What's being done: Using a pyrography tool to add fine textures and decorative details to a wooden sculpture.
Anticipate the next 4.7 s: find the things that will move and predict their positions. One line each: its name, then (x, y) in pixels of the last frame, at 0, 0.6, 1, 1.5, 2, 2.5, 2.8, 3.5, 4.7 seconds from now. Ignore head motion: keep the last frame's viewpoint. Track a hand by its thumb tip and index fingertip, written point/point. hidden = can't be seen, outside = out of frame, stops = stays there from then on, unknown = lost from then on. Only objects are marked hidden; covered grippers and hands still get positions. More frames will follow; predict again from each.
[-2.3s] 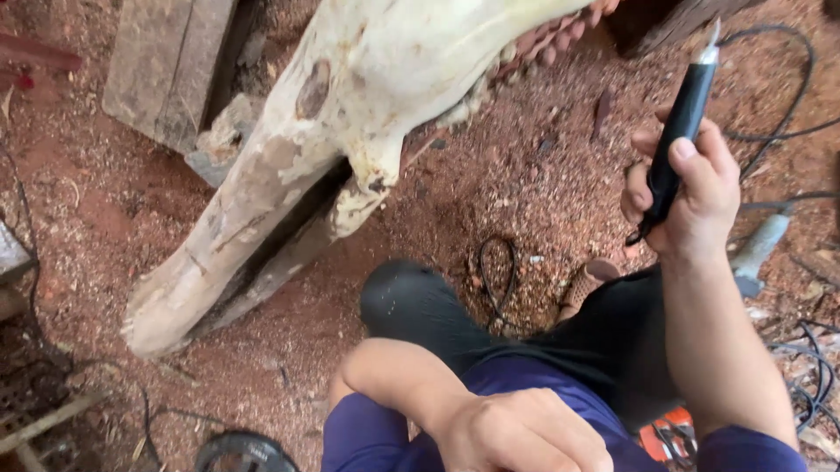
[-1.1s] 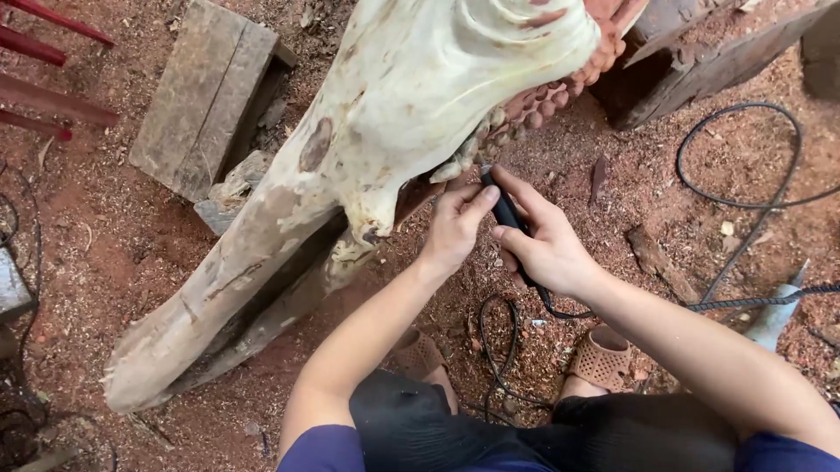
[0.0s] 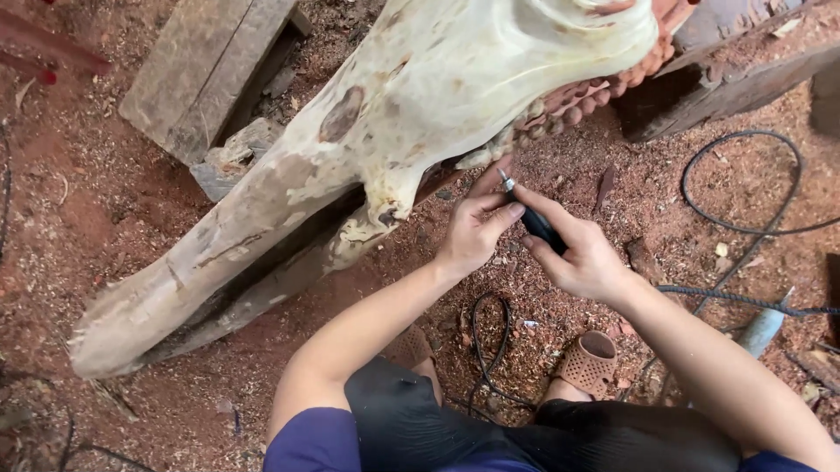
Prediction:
black handheld carving tool: (538, 226) (529, 216) (532, 217) (529, 223) (495, 223) (500, 224) (499, 225) (505, 217) (532, 228)
left hand: (523, 208)/(531, 203) (517, 201)/(525, 185) (518, 201)/(528, 195) (516, 207)/(523, 206) (485, 207)/(488, 205) (492, 211)/(493, 211) (488, 208)/(487, 208) (498, 205)/(496, 200) (531, 211)/(536, 207)
right hand: (527, 243)/(516, 193) (522, 237)/(507, 186) (524, 236)/(509, 188) (524, 240)/(515, 193) (491, 241)/(487, 197) (497, 243)/(497, 197) (494, 241)/(492, 194) (501, 235)/(504, 184) (524, 246)/(534, 191)

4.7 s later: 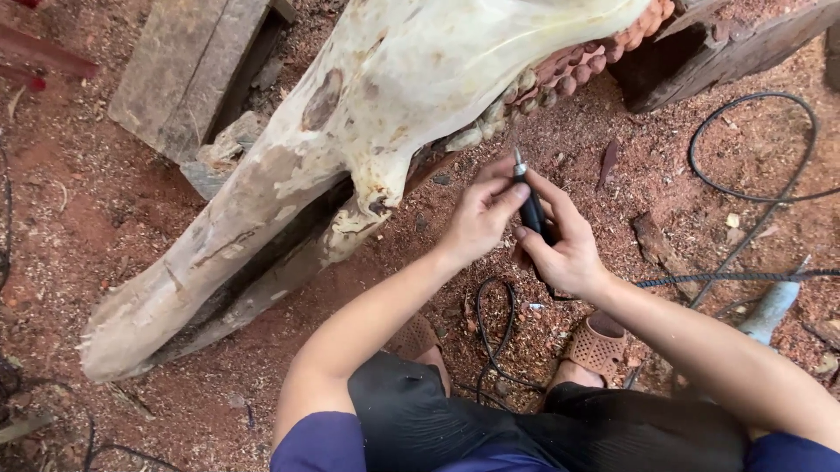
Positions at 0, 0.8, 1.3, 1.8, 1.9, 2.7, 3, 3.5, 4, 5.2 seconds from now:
black handheld carving tool: (530, 210) (528, 194) (544, 187) (556, 177) (557, 178) (549, 179) (562, 198) (544, 189) (542, 188) (552, 188)
left hand: (529, 192)/(534, 188) (522, 166)/(521, 183) (531, 156)/(532, 177) (555, 144)/(554, 175) (553, 144)/(553, 173) (533, 149)/(541, 164) (543, 175)/(551, 166) (521, 166)/(529, 157) (521, 171)/(530, 162) (524, 172)/(532, 160)
right hand: (522, 229)/(531, 171) (519, 203)/(523, 140) (537, 199)/(530, 133) (549, 192)/(528, 134) (550, 192)/(528, 135) (545, 189)/(524, 130) (549, 217)/(541, 156) (545, 212)/(525, 167) (541, 210)/(523, 164) (554, 208)/(535, 166)

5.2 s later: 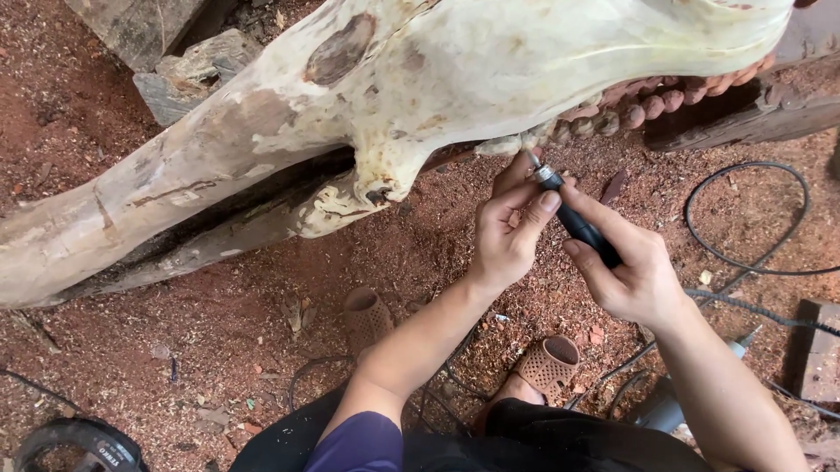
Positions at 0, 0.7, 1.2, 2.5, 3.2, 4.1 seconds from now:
black handheld carving tool: (579, 226) (570, 229) (550, 226) (549, 227) (545, 223) (553, 223)
left hand: (553, 200)/(565, 187) (563, 201)/(569, 197) (555, 183)/(559, 191) (558, 181)/(562, 194) (557, 179)/(560, 193) (559, 187)/(561, 197)
right hand: (573, 247)/(568, 197) (561, 251)/(574, 196) (536, 250)/(565, 180) (539, 247)/(569, 179) (539, 244)/(571, 176) (547, 245)/(573, 177)

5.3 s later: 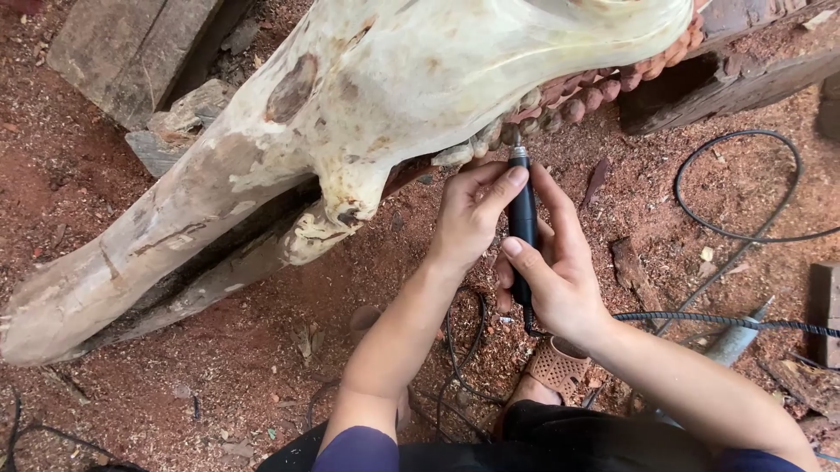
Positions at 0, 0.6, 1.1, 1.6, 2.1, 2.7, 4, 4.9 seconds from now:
black handheld carving tool: (522, 224) (517, 227) (516, 250) (504, 231) (505, 230) (505, 229) (522, 231) (546, 227)
left hand: (529, 174)/(536, 189) (529, 169)/(535, 187) (519, 171)/(537, 183) (506, 164)/(525, 176) (508, 161)/(524, 176) (511, 157)/(522, 176) (521, 173)/(529, 194) (531, 190)/(545, 196)
right hand: (514, 245)/(537, 172) (508, 243)/(536, 170) (498, 275)/(501, 208) (480, 259)/(481, 190) (480, 258)/(481, 193) (484, 257)/(483, 190) (511, 267)/(499, 227) (532, 261)/(547, 183)

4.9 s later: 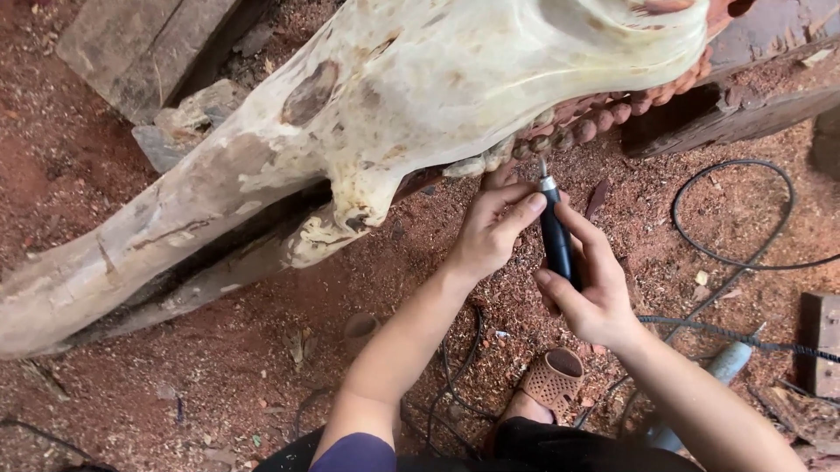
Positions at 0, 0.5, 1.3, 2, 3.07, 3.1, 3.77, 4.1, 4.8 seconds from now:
black handheld carving tool: (556, 240) (540, 231) (534, 234) (540, 232) (554, 222) (555, 221) (549, 237) stops
left hand: (543, 203)/(555, 210) (534, 195)/(542, 215) (528, 192)/(532, 218) (530, 194)/(538, 217) (539, 196)/(549, 209) (540, 196)/(550, 209) (546, 205)/(556, 214) (538, 199)/(549, 213) (542, 194)/(553, 211)
right hand: (542, 273)/(561, 197) (528, 268)/(550, 194) (520, 268)/(545, 193) (531, 263)/(553, 194) (541, 248)/(553, 190) (543, 247)/(556, 190) (539, 269)/(557, 208) stops

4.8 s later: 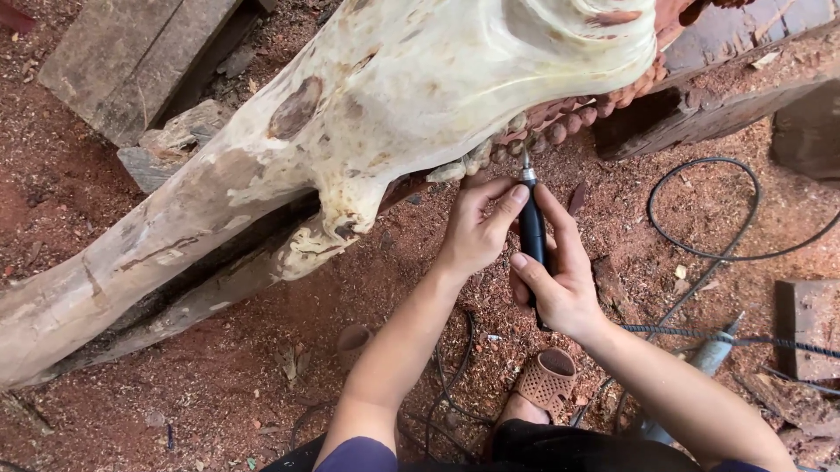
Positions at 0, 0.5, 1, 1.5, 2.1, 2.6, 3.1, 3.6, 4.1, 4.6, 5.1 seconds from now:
black handheld carving tool: (532, 235) (522, 236) (528, 236) (536, 238) (538, 223) (537, 219) (553, 234) (510, 260) (498, 223) (495, 212) (498, 207)
left hand: (525, 191)/(536, 207) (515, 189)/(525, 206) (530, 178)/(537, 204) (535, 190)/(542, 208) (536, 197)/(547, 210) (528, 199)/(544, 199) (543, 196)/(560, 193) (527, 200)/(526, 206) (494, 166)/(505, 199) (492, 158)/(501, 197) (497, 148)/(499, 192)
right hand: (524, 259)/(544, 197) (514, 262)/(531, 194) (515, 258)/(541, 189) (523, 263)/(547, 196) (524, 245)/(534, 190) (523, 235)/(541, 185) (534, 254)/(550, 197) (492, 283)/(519, 202) (478, 230)/(514, 162) (471, 216)/(514, 155) (478, 208)/(514, 153)

